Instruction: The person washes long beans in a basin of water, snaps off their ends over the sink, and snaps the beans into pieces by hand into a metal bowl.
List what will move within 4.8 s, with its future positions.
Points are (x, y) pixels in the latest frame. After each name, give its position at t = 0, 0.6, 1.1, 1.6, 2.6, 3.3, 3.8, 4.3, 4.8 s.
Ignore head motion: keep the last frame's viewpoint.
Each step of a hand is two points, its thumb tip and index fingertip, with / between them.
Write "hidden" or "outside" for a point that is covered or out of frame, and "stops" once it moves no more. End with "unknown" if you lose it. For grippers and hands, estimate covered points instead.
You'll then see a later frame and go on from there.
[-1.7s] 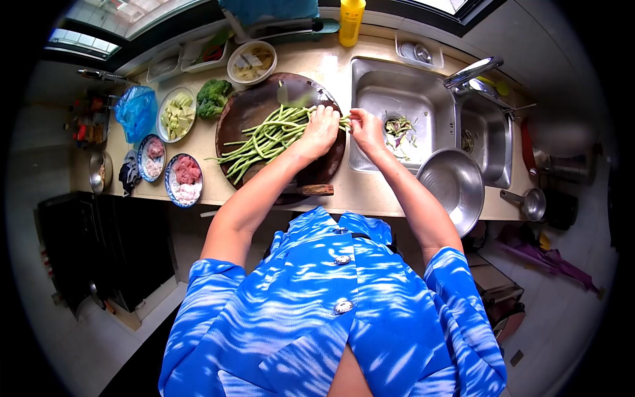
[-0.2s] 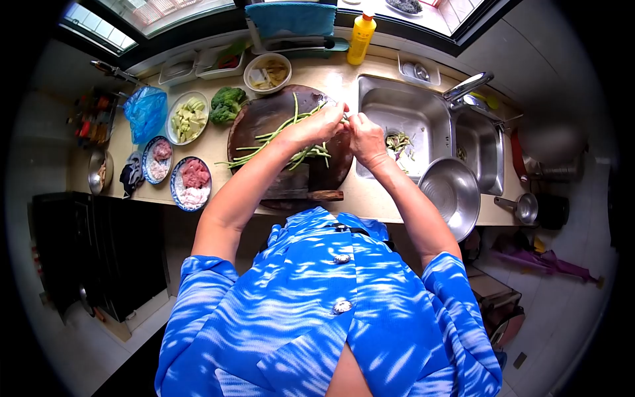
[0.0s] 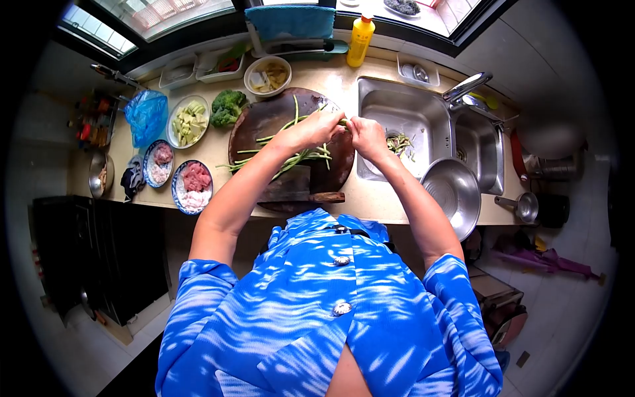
bunch of long green beans: (317, 129) (318, 127) (322, 123) (339, 143) (461, 168) (463, 183) (467, 176) (465, 178) (463, 182)
left hand: (340, 131)/(341, 120) (340, 126)/(341, 126) (340, 127)/(345, 122) (347, 146)/(359, 139) (495, 144)/(492, 151) (507, 165)/(482, 190) (492, 184)/(482, 190) (483, 187)/(478, 192) (488, 192)/(480, 198)
right hand: (349, 122)/(354, 126) (347, 130)/(349, 123) (347, 121)/(351, 127) (367, 134)/(363, 145) (455, 186)/(459, 177) (487, 187)/(489, 182) (492, 177)/(489, 182) (487, 192)/(490, 186) (486, 195)/(488, 196)

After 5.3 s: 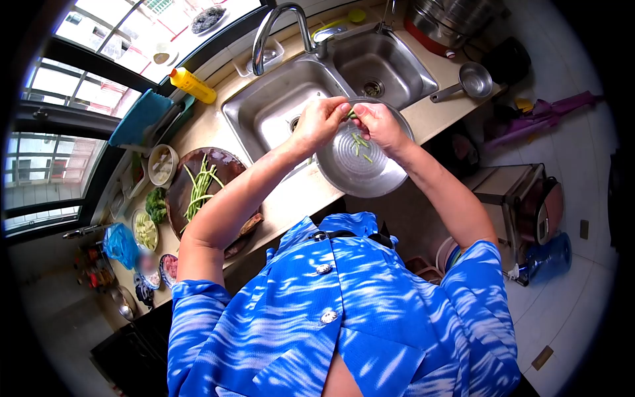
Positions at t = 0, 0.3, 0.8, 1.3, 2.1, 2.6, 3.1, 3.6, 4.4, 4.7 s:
bunch of long green beans: (342, 117) (350, 122) (327, 144) (323, 129) (329, 129) (318, 120) (279, 142) (275, 142) (313, 126) (324, 129)
left hand: (348, 106)/(342, 117) (355, 121)/(351, 120) (346, 122)/(346, 136) (345, 132)/(349, 107) (345, 140)/(348, 104) (330, 123)/(326, 123) (274, 105)/(283, 113) (258, 91)/(300, 106) (333, 116)/(328, 126) (346, 121)/(344, 132)
right hand: (354, 105)/(355, 122) (361, 107)/(367, 124) (378, 123)/(381, 145) (370, 126)/(357, 134) (350, 123)/(347, 117) (335, 119)/(340, 124) (300, 94)/(302, 97) (289, 128)/(285, 113) (348, 95)/(340, 100) (360, 82)/(344, 83)

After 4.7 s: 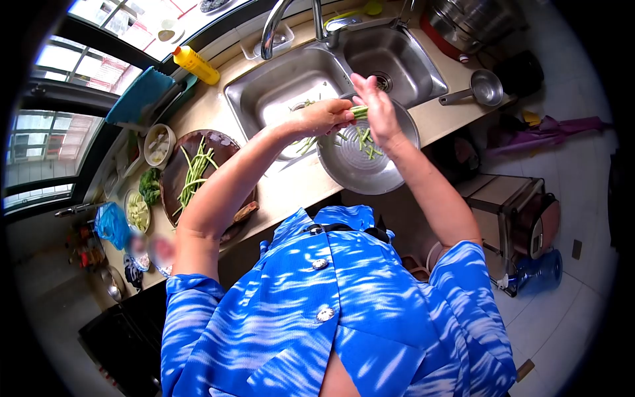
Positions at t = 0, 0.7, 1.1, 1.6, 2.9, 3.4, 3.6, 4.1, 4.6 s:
bunch of long green beans: (330, 121) (328, 131) (358, 120) (341, 87) (365, 107) (359, 119) (361, 127) (362, 125) (383, 143)
left hand: (354, 115)/(351, 126) (360, 116)/(357, 129) (360, 121)/(358, 117) (356, 88)/(349, 87) (350, 91)/(362, 94) (342, 105)/(357, 107) (362, 127)/(362, 124) (357, 132)/(359, 130) (375, 113)/(370, 108)
right hand: (374, 76)/(355, 75) (365, 118)/(370, 116) (371, 111)/(374, 126) (371, 136)/(370, 130) (363, 119)/(368, 117) (368, 127)/(371, 123) (367, 132)/(371, 127) (367, 129)/(372, 127) (385, 106)/(380, 119)

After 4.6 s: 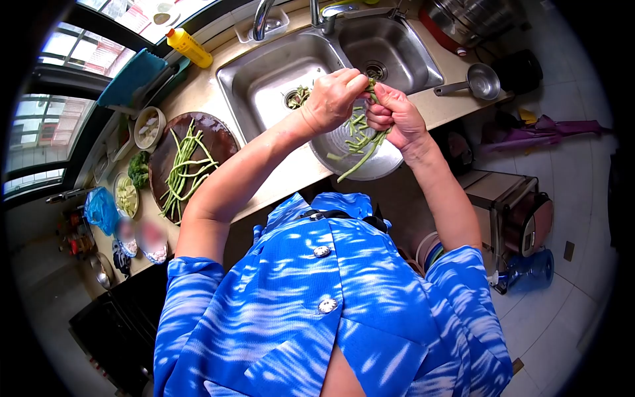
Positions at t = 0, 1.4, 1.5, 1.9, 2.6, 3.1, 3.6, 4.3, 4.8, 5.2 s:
bunch of long green beans: (373, 124) (363, 119) (362, 119) (361, 116) (357, 116) (352, 116) (353, 116) (362, 110) (368, 110) (377, 102)
left hand: (366, 93)/(361, 88) (371, 120)/(373, 124) (372, 119)/(375, 124) (370, 116)/(372, 124) (367, 123)/(365, 125) (360, 117)/(359, 121) (358, 124)/(359, 117) (371, 113)/(365, 113) (364, 109)/(367, 102) (387, 106)/(386, 104)
right hand: (377, 86)/(371, 99) (386, 102)/(373, 99) (387, 103)/(375, 99) (390, 103)/(379, 100) (378, 114)/(373, 109) (377, 122)/(375, 119) (374, 128)/(368, 121) (380, 112)/(380, 116) (372, 105)/(379, 112) (401, 102)/(396, 118)

